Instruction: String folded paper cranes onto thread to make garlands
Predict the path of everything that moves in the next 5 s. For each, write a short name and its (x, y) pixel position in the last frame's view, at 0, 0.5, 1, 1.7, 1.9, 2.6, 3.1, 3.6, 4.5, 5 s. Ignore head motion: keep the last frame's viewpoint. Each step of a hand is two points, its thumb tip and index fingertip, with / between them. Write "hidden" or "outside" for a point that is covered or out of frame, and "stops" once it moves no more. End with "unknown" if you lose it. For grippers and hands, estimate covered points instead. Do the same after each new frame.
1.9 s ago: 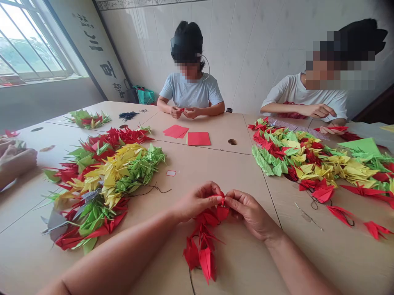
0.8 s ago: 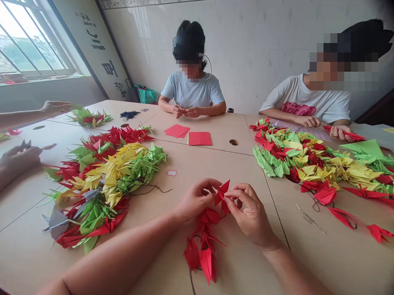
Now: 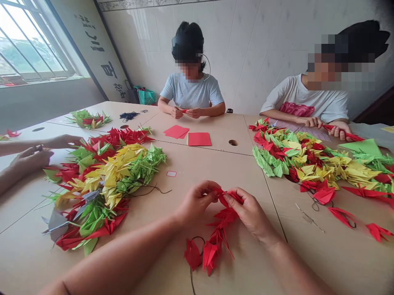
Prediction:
string of red paper cranes: (219, 230) (220, 229) (228, 233) (228, 237) (228, 237) (222, 235) (223, 236) (223, 237) stops
left hand: (220, 193)/(222, 191) (216, 193)/(218, 193) (211, 196)/(223, 199) (208, 190)/(218, 191) (209, 187)/(216, 187) (222, 195)/(219, 196) (222, 199)/(215, 198) (222, 199)/(217, 197) (225, 199)/(217, 197) (223, 199)/(218, 193)
right hand: (226, 193)/(225, 199) (229, 191)/(227, 196) (228, 191)/(226, 191) (224, 197)/(222, 198) (223, 197)/(221, 201) (223, 195)/(222, 202) (223, 199)/(221, 205) stops

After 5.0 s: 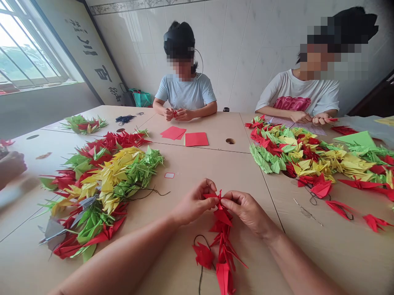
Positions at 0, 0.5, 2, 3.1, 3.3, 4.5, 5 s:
string of red paper cranes: (223, 239) (224, 237) (232, 228) (226, 225) (221, 224) (214, 225) (225, 234)
left hand: (221, 199)/(215, 193) (224, 206)/(221, 184) (209, 184)/(212, 183) (203, 182)/(205, 178) stops
right hand: (221, 199)/(219, 206) (228, 191)/(224, 197) (224, 197)/(220, 186) (220, 205)/(214, 200) (221, 204)/(214, 195) (233, 281)/(208, 269) outside

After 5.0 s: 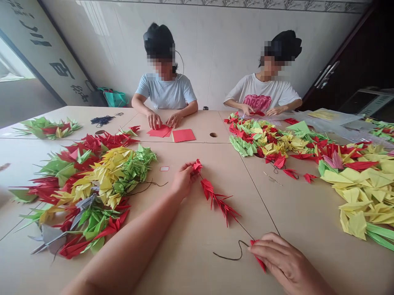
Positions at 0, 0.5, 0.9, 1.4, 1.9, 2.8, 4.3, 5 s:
string of red paper cranes: (220, 202) (222, 203) (223, 207) (225, 210) (230, 214) (226, 217) (222, 220) (223, 223)
left hand: (195, 167)/(195, 164) (195, 168)/(196, 164) (195, 167)/(196, 164) (195, 167)/(196, 165) (196, 167)/(196, 165) (197, 167)/(197, 165) (198, 168)/(198, 165) (202, 166)/(202, 168)
right hand: (263, 256)/(247, 254) (236, 215)/(236, 211) (251, 230)/(259, 241) (238, 209)/(240, 220) (226, 192)/(220, 194) (212, 189)/(206, 189) (224, 209)/(217, 219) (209, 187)/(207, 188)

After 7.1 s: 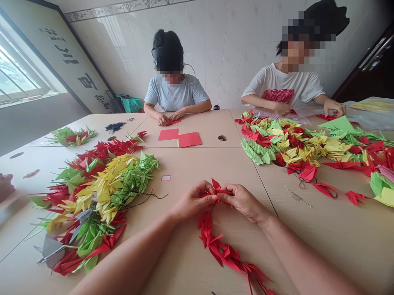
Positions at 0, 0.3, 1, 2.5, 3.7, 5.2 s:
left hand: (217, 196)/(215, 196) (216, 194)/(214, 195) (216, 192)/(214, 194) (215, 197)/(211, 192) (215, 196)/(214, 197) (212, 190)/(208, 189)

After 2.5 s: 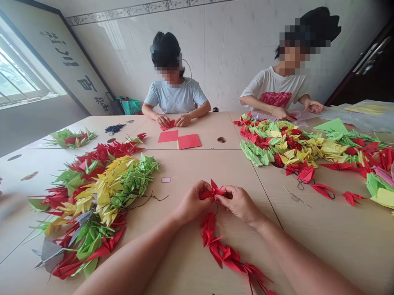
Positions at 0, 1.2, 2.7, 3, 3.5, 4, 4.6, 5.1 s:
string of red paper cranes: (222, 252) (221, 252) (221, 251) (222, 251) (222, 252) (223, 250) (226, 243) (227, 241)
left hand: (215, 199)/(211, 193) (215, 198)/(214, 198) (212, 191)/(208, 190) (215, 197)/(209, 192) (217, 198)/(213, 195) (210, 187)/(207, 187) (221, 205)/(218, 183) (209, 189)/(203, 176)
right hand: (216, 195)/(217, 199) (215, 195)/(215, 201) (216, 193)/(216, 199) (216, 194)/(214, 195) (216, 194)/(217, 200) (221, 188)/(219, 191) (227, 181)/(226, 183) (221, 190)/(219, 180)

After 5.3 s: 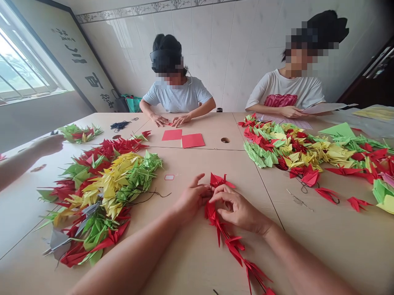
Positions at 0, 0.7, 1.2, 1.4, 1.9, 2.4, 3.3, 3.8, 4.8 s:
string of red paper cranes: (228, 239) (223, 237) (224, 230) (224, 230) (216, 233) (218, 231) stops
left hand: (211, 187)/(205, 175) (212, 186)/(212, 176) (216, 188)/(218, 181) (218, 191)/(218, 180) (220, 195)/(220, 180) (218, 189)/(219, 188) (219, 195)/(214, 193) (221, 196)/(213, 193) (214, 189)/(211, 184)
right hand: (221, 209)/(210, 206) (218, 204)/(207, 195) (219, 193)/(215, 185) (221, 192)/(217, 183) (224, 187)/(221, 180) (217, 193)/(214, 186) (219, 191)/(218, 196) (218, 194)/(218, 198) (220, 190)/(221, 195)

